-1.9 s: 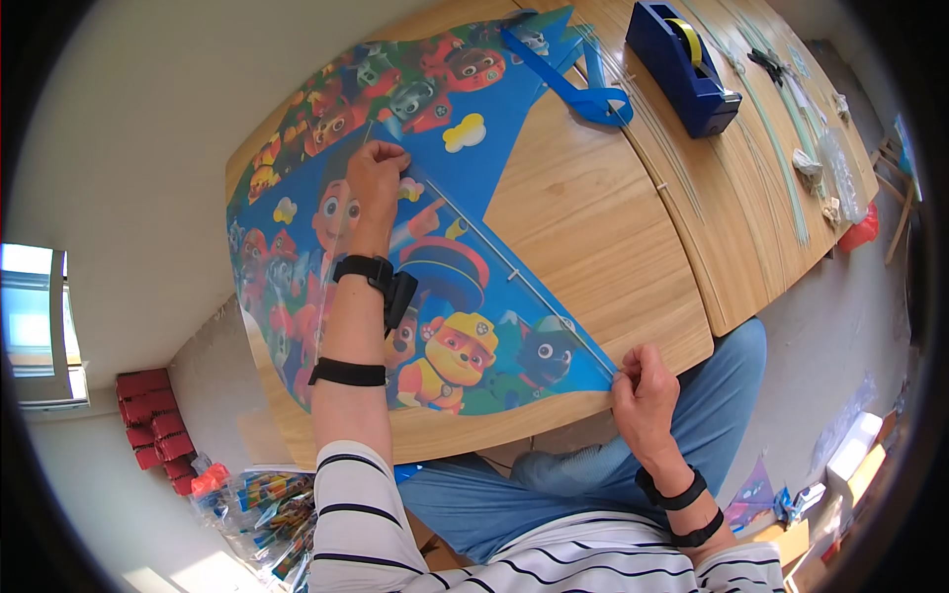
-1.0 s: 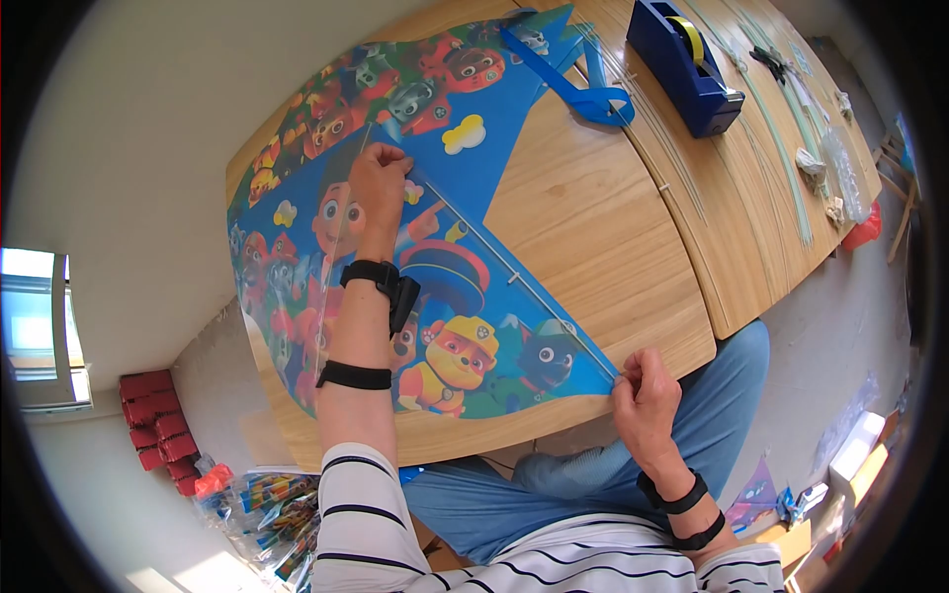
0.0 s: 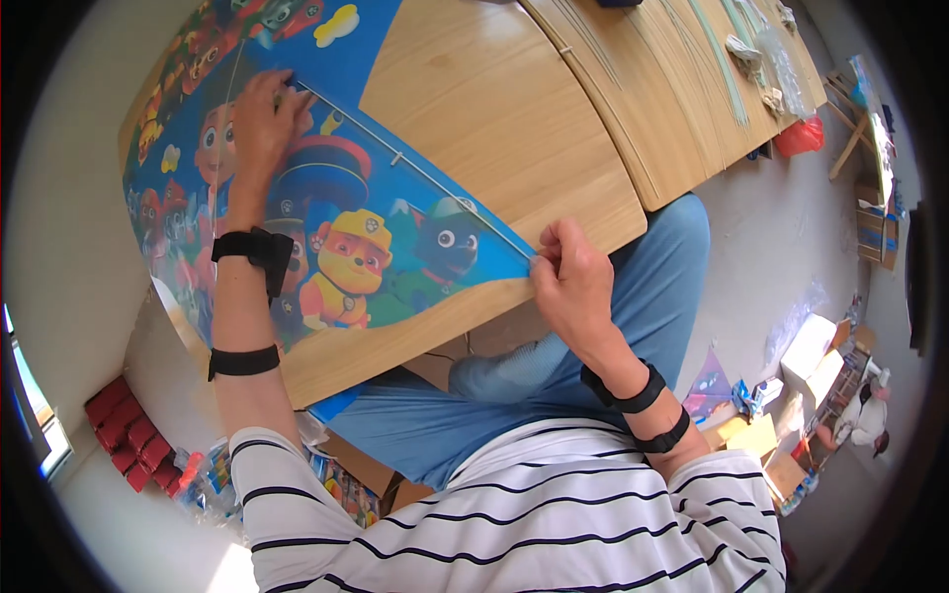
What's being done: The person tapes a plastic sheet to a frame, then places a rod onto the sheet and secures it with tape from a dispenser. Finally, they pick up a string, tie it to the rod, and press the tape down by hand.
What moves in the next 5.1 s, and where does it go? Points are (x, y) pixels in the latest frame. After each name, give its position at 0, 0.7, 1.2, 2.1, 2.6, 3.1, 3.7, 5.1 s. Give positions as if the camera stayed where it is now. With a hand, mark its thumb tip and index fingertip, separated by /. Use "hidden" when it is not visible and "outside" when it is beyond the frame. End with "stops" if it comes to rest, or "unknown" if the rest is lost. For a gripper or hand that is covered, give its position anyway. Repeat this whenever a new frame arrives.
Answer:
left hand: (298, 91)/(287, 70) (295, 90)/(284, 71) (296, 93)/(285, 74) (302, 107)/(288, 81) (309, 104)/(285, 78) (325, 133)/(313, 101) (368, 182)/(355, 148) (397, 335)/(381, 309)
right hand: (549, 257)/(551, 243) (553, 256)/(555, 249) (534, 201)/(528, 189) (308, 87)/(318, 74) (395, 135)/(395, 134) (422, 148)/(419, 144) (475, 199)/(481, 197) outside

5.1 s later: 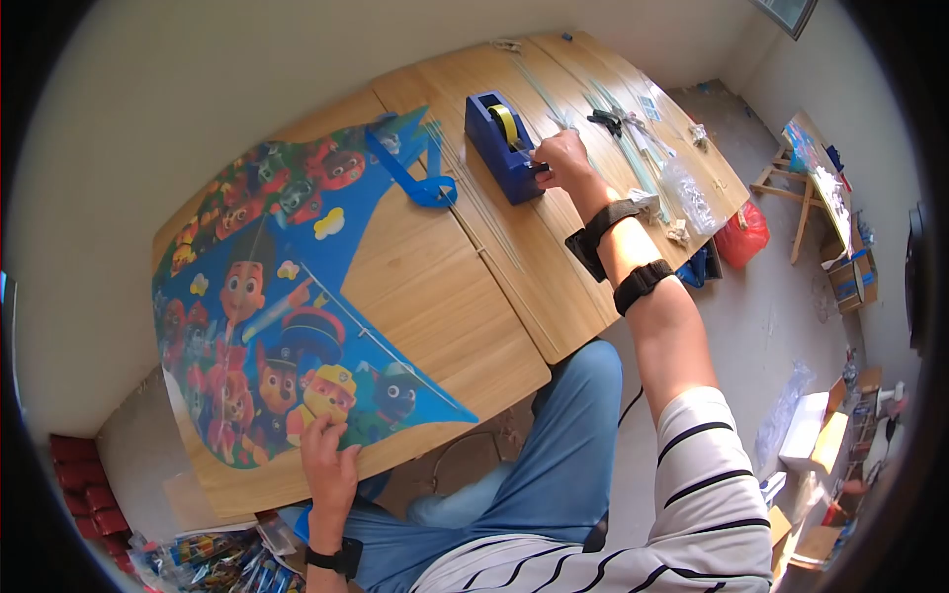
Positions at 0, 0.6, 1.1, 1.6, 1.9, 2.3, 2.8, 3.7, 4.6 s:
piece of clear tape: hidden (535, 163) (536, 183) (537, 185) (530, 225) (365, 328) (367, 334) stops
left hand: (354, 450)/(344, 430) (367, 452)/(357, 434) (363, 452)/(354, 433) (362, 450)/(354, 431) (365, 444)/(353, 426) (385, 409)/(365, 391) (397, 388)/(372, 371) (398, 392)/(372, 364) (405, 393)/(376, 353)
right hand: (532, 151)/(536, 155) (541, 158)/(543, 160) (545, 182)/(543, 183) (536, 177)/(540, 179) (527, 213)/(524, 215) (372, 323)/(371, 323) (377, 321)/(383, 323) (375, 324)/(382, 319) (554, 162)/(561, 158)

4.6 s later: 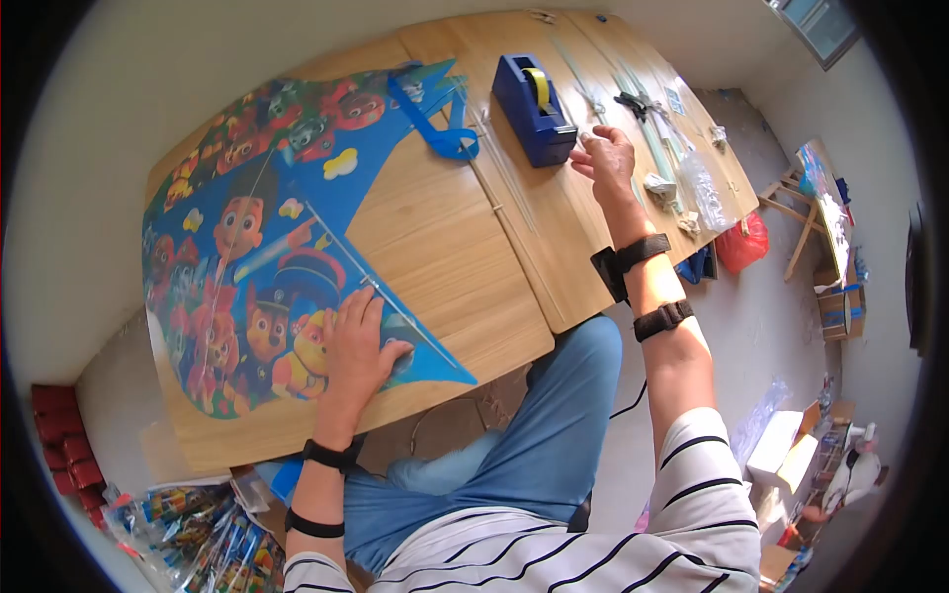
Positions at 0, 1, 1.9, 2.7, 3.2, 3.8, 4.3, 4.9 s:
piece of clear tape: hidden (564, 129) (559, 154) (366, 266) (365, 269) (357, 271) (364, 269) hidden
left hand: (405, 347)/(379, 302) (404, 347)/(381, 302) (404, 348)/(380, 302) (375, 344)/(349, 306) (376, 334)/(355, 300) (381, 334)/(357, 298) (380, 333)/(357, 297) (333, 336)/(311, 303)
right hand: (584, 132)/(590, 129) (574, 126)/(576, 130) (562, 151)/(562, 149) (368, 261)/(371, 257) (369, 259)/(374, 257) (373, 241)/(384, 241) (372, 254)/(375, 252) (360, 269)/(370, 254)

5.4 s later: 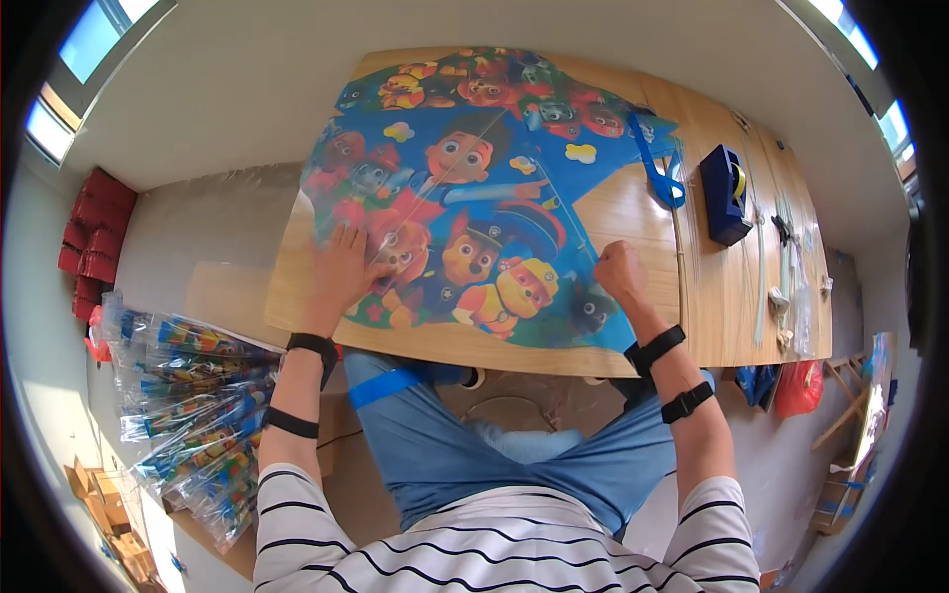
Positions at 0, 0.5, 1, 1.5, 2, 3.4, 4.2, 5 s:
blue cartoon-printed kite sheet: (452, 215) (560, 228) (519, 205) (516, 212) (496, 223) stops
thin kite rod with connector: (596, 264) (543, 228) (477, 188) (407, 150) (366, 189) stops
thin kite rod with connector: (681, 255) (681, 255) (681, 255) (681, 255) (681, 258) (551, 309) (552, 322) (545, 326)
left hand: (390, 270)/(363, 232) (620, 380)/(614, 322) (494, 324)/(506, 267) (569, 309)/(556, 262) (516, 329)/(494, 273) (489, 310)/(466, 271) (558, 323)/(558, 319) (548, 329)/(549, 326)
right hand: (607, 263)/(604, 261) (597, 39)/(595, 22) (469, 73)/(451, 50) (433, 198)/(406, 163) (667, 296)/(682, 288) (604, 336)/(599, 328) (598, 358)/(601, 355) (603, 365)/(605, 359)

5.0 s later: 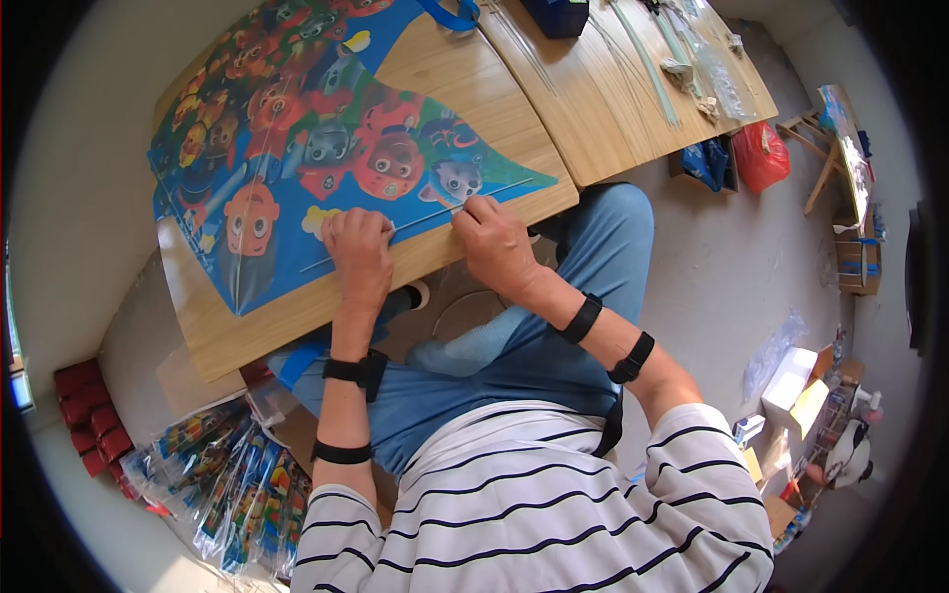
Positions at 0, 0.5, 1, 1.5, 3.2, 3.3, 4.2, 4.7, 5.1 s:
right hand: (471, 236)/(466, 229) (474, 233)/(465, 214) (457, 247)/(461, 199) (457, 248)/(457, 201) (455, 251)/(461, 202) (455, 251)/(461, 202) (582, 55)/(585, 56) (504, 31)/(501, 25) (539, 52)/(544, 51)

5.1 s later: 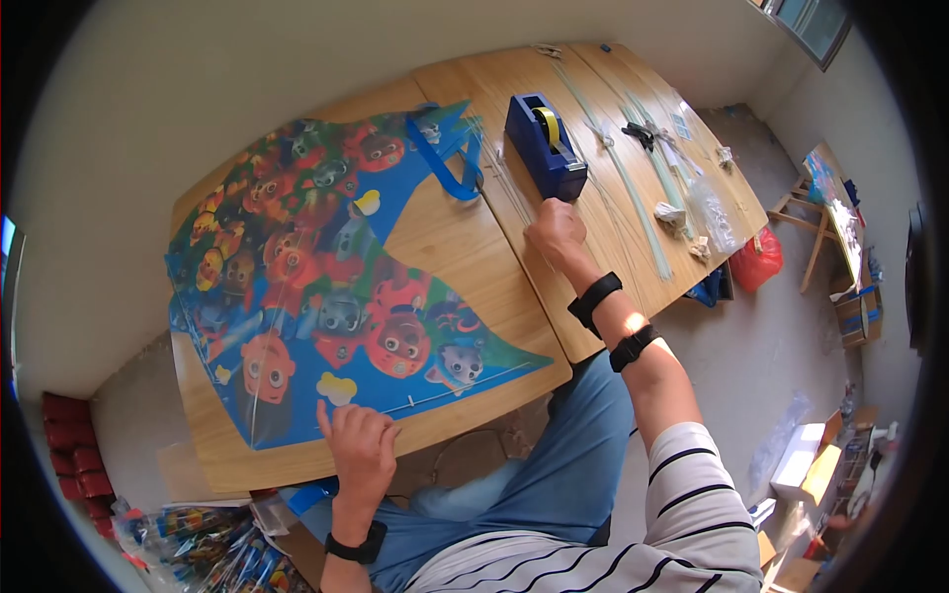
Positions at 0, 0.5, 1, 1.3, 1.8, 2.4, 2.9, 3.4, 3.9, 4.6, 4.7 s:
thin kite rod with connector: (500, 160) (505, 162) (508, 167) (523, 178) (453, 351) (440, 383) (430, 362) (465, 333) (564, 239) (604, 232) (588, 209)
piece of clear tape: hidden hidden hidden hidden hidden hidden hidden (575, 166) (625, 217) (676, 390) (679, 394)
left hand: (392, 429)/(388, 430) (406, 429)/(400, 429) (424, 424)/(418, 426) (424, 417)/(418, 415) (437, 351)/(451, 327) (428, 368)/(438, 372) (420, 359)/(427, 359) (451, 335)/(457, 337) (554, 234)/(559, 237) (597, 224)/(598, 225) (581, 201)/(582, 201)
right hand: (538, 224)/(544, 221) (549, 219)/(547, 218) (557, 216)/(559, 213) (557, 221)/(556, 220) (575, 424)/(577, 423) (562, 452)/(561, 454) (584, 158)/(582, 155) (575, 155)/(578, 157) (639, 226)/(639, 226) (686, 382)/(681, 388) (689, 384)/(685, 390)

